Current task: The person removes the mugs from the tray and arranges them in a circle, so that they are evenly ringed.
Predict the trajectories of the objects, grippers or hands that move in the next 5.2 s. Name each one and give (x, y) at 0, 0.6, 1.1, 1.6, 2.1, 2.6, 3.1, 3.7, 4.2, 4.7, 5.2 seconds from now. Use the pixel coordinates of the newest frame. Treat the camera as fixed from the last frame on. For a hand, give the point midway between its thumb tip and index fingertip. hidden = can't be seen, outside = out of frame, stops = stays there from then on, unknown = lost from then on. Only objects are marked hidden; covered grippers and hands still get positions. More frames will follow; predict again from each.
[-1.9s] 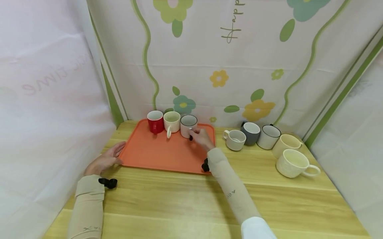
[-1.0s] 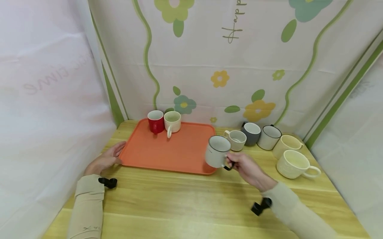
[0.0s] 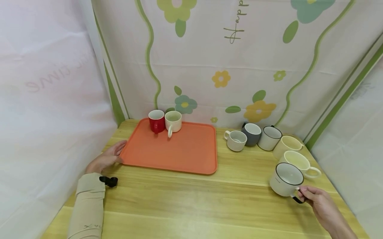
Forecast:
cream mug with ring handle: (173, 122) (173, 122) (173, 122) (173, 122) (173, 122) (173, 122) (173, 127) (180, 143) (209, 151) (245, 163) (260, 171)
right hand: (301, 192) (300, 192) (307, 179) (242, 159) (187, 142) (168, 133) (171, 139) (185, 143) (215, 158) (246, 176) (255, 184)

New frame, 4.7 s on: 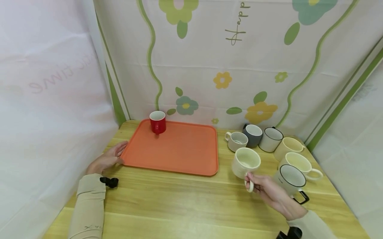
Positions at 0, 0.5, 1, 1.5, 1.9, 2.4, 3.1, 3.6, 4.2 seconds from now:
cream mug with ring handle: (246, 164) (261, 172) (263, 173) stops
right hand: (247, 178) (257, 186) (258, 186) (259, 185) (258, 187) (252, 174) (180, 139) (165, 129) (154, 134)

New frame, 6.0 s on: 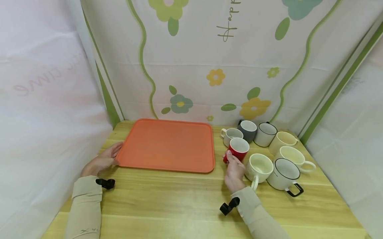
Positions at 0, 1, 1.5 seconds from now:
right hand: (228, 152) (235, 172) (256, 185)

